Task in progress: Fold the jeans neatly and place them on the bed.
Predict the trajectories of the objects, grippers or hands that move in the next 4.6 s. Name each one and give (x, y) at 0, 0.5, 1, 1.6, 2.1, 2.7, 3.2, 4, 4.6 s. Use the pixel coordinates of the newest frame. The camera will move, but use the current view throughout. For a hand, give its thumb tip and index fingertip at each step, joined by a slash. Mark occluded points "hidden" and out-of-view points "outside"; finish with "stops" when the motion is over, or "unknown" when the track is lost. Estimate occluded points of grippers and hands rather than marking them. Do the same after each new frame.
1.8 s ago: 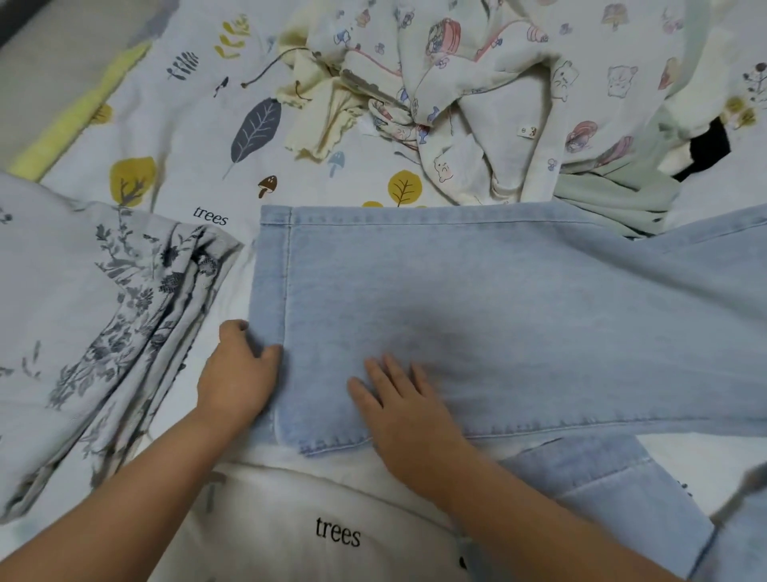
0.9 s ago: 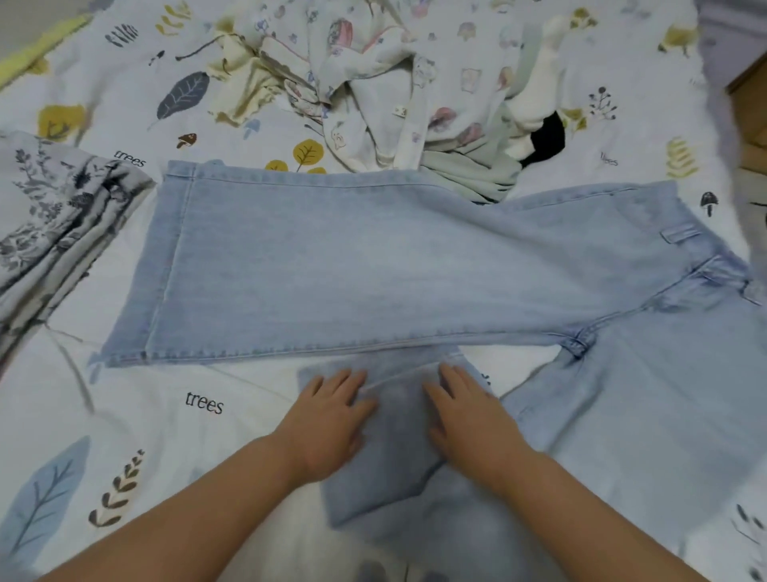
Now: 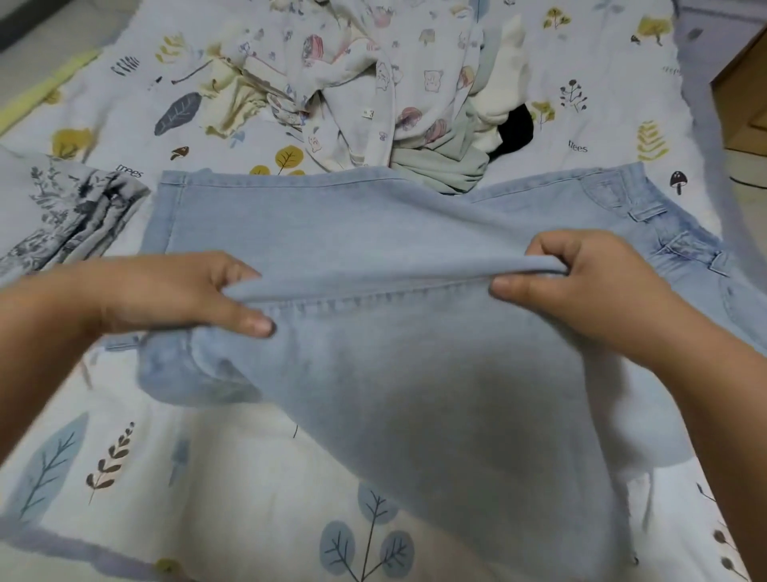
light blue jeans: (479, 336) (456, 320) (427, 322) (399, 333) (383, 295) (357, 310) (380, 317) (407, 284) (453, 289)
left hand: (268, 348)/(270, 341) (259, 331)/(245, 349) (245, 350)/(251, 345) (165, 337)/(155, 355) (110, 303)/(103, 311) (128, 397)/(122, 379) (209, 420)/(216, 370) (391, 340)/(394, 336) (592, 371)/(576, 362)
right hand: (482, 284)/(534, 292) (349, 382)/(368, 337) (314, 493)/(316, 442) (289, 366)/(290, 342) (324, 271)/(332, 260) (231, 525)/(219, 494) (295, 396)/(312, 354) (490, 383)/(483, 369) (726, 368)/(687, 311)

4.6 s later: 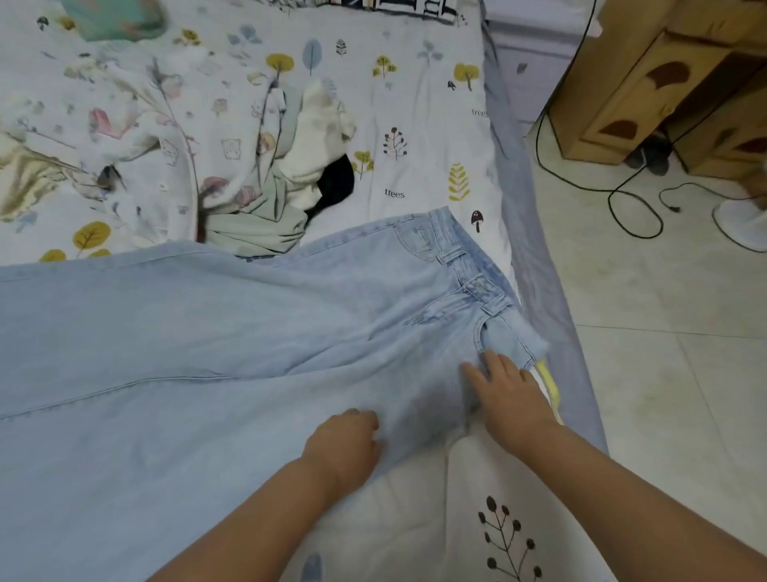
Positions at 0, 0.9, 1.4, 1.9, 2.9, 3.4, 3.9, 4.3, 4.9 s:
light blue jeans: (228, 378) (231, 295) (279, 315) (267, 310) (328, 324) (302, 326) (311, 326) (283, 330) (256, 330)
left hand: (375, 431)/(372, 419) (303, 293)/(308, 281) (257, 286)/(258, 290) (247, 245)/(245, 247) (319, 270)/(313, 256) (245, 261)/(247, 261) (264, 304)/(261, 275) (197, 341)/(189, 335) (141, 414)/(137, 394)
right hand: (490, 404)/(461, 354) (421, 256)/(434, 248) (431, 238)/(442, 230) (436, 214)/(449, 222) (507, 259)/(527, 250) (399, 226)/(404, 230) (346, 263)/(352, 232) (326, 320)/(321, 312) (231, 375)/(219, 369)

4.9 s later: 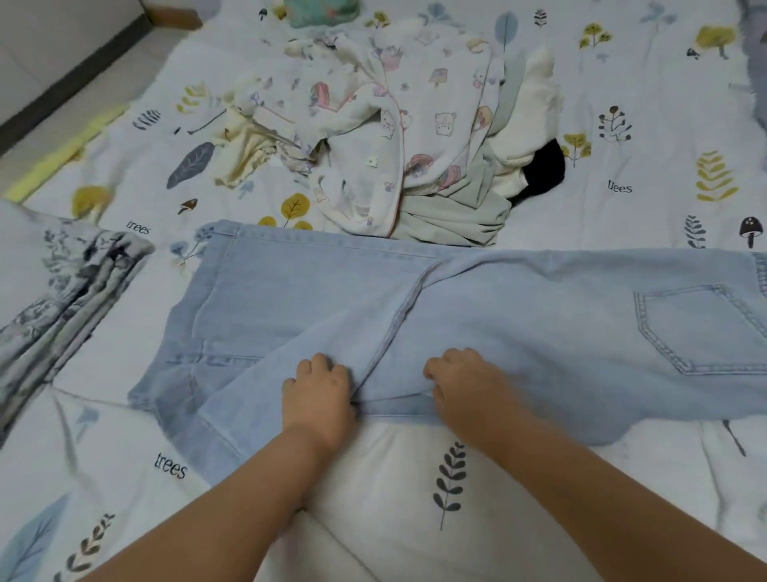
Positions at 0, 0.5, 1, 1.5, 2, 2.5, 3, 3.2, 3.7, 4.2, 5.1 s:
light blue jeans: (467, 330) (419, 323) (333, 299) (386, 314) (403, 328) (389, 338) (370, 328) (362, 339) (400, 330) (380, 333) (414, 331)
left hand: (342, 396)/(336, 374) (257, 333)/(255, 321) (196, 186)/(182, 178) (216, 291)/(188, 313) (171, 335)/(151, 348) (207, 255)/(187, 252) (214, 238)/(197, 247) (222, 267)/(202, 285) (160, 295)/(143, 322) (126, 351)/(104, 368) (203, 302)/(221, 287)
right hand: (443, 377)/(424, 366) (331, 298)/(326, 297) (337, 199)/(346, 199) (291, 403)/(307, 348) (243, 416)/(259, 393) (382, 247)/(392, 247) (378, 241)/(392, 215) (358, 280)/(377, 246) (310, 343)/(332, 300) (284, 411)/(287, 405) (360, 347)/(368, 330)

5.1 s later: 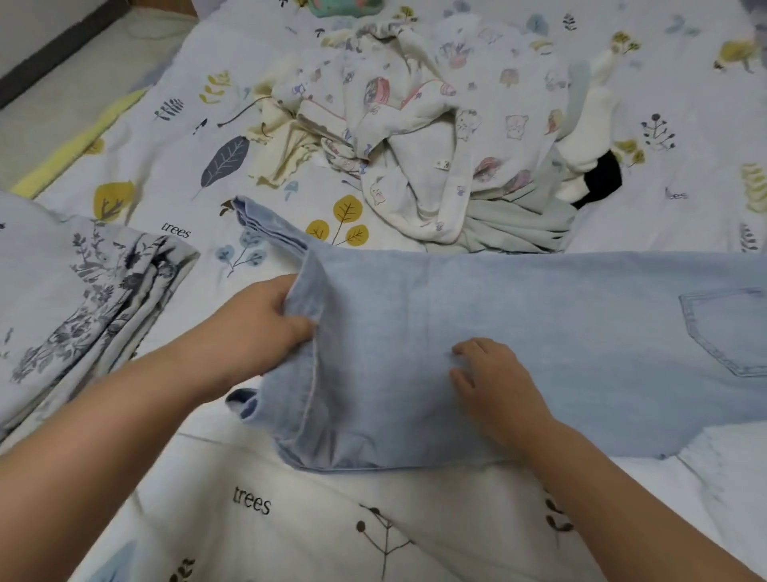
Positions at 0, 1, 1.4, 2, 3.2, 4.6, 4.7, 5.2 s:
light blue jeans: (539, 348) (635, 332) (629, 333) (640, 339) (664, 346) (534, 352) (535, 349) (550, 368)
left hand: (313, 321)/(333, 305) (520, 360)/(520, 340) (513, 363)/(498, 323) (552, 390)/(511, 343) (634, 392)/(616, 363) (452, 326)/(418, 291) (467, 312)/(446, 270) (594, 263)/(570, 243)
right hand: (454, 362)/(453, 343) (555, 338)/(568, 329) (626, 353)/(631, 322) (561, 406)/(565, 355) outside (631, 366)/(639, 342) (634, 363)/(648, 341) (628, 364)/(648, 364)

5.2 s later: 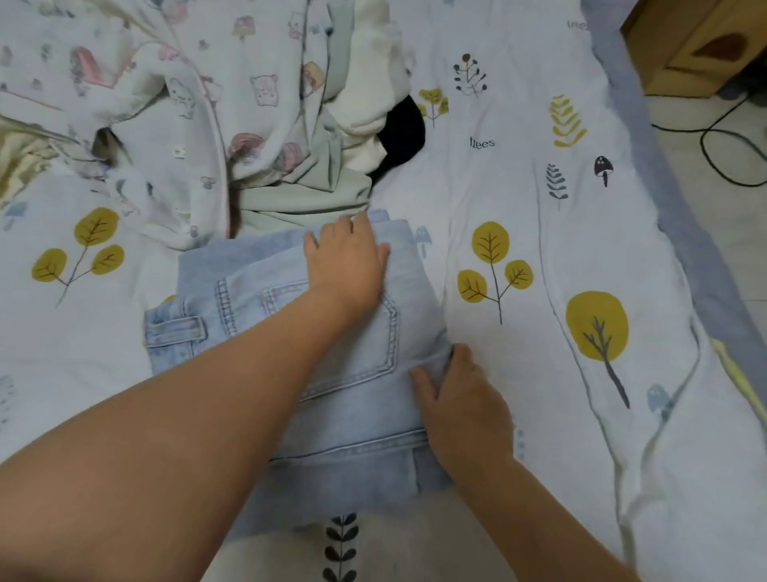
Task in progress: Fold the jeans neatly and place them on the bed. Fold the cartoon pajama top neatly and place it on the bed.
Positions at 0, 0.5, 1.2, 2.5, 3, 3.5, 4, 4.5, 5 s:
light blue jeans: (342, 378) (326, 385) (332, 361) outside outside outside outside outside outside
left hand: (380, 242)/(358, 221) (378, 250)/(361, 211) (219, 363)/(191, 378) unknown
right hand: (415, 357)/(449, 347) (415, 385)/(455, 341) (380, 348)/(428, 318) unknown

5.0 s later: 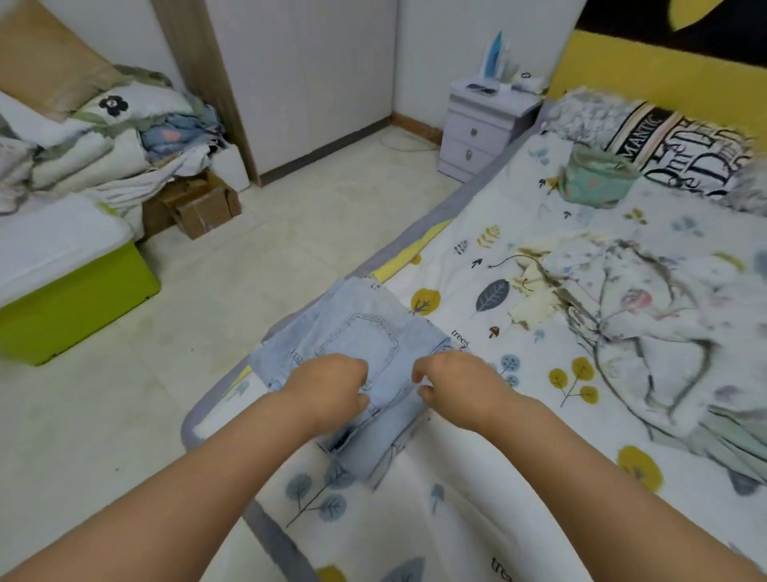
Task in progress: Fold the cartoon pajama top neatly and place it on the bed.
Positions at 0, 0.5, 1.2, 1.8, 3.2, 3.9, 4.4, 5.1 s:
white cartoon pajama top: (665, 324) (665, 324) (665, 324) (676, 325) outside outside outside outside
left hand: (367, 384)/(362, 371) (569, 442)/(546, 406) outside (700, 375)/(693, 364) outside outside outside outside
right hand: (420, 379)/(411, 370) (667, 473)/(653, 454) outside outside outside unknown

